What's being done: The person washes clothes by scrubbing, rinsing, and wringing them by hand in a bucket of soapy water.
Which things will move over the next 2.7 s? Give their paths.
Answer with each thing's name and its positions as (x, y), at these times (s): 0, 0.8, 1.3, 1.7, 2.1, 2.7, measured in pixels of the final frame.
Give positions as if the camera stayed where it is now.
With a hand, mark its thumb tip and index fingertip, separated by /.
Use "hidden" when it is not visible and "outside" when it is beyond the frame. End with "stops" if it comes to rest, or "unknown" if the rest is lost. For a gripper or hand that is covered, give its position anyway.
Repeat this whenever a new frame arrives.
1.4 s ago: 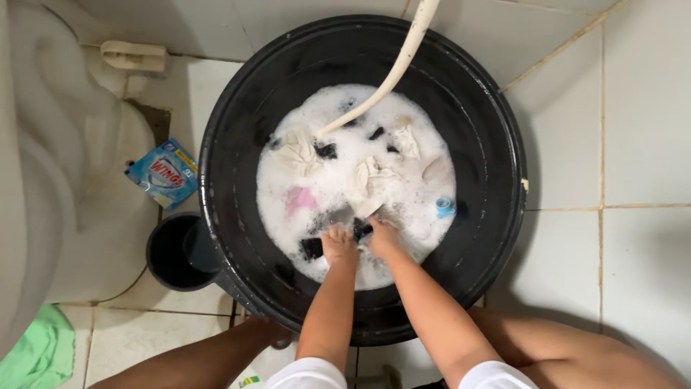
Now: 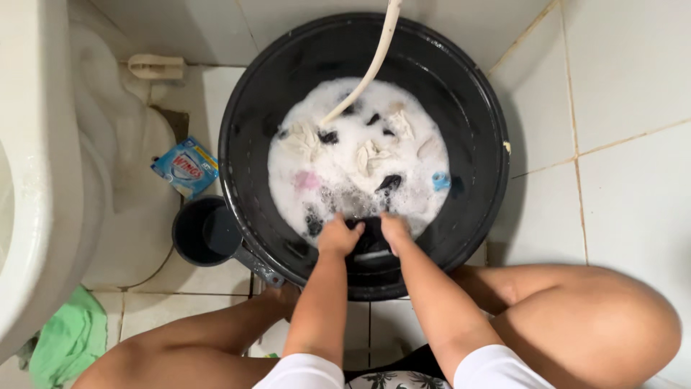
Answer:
small black sock: (368, 232) (352, 200) (348, 212) (347, 191) (354, 201) (339, 207)
left hand: (362, 220)/(344, 215) (342, 209)/(340, 187) (338, 190)/(344, 194) (357, 194)/(331, 172) (336, 206)/(338, 197) (321, 204)/(315, 191)
right hand: (383, 207)/(386, 213) (364, 195)/(364, 190) (365, 205)/(363, 199) (361, 202)/(364, 203) (379, 185)/(371, 184) (353, 206)/(347, 195)

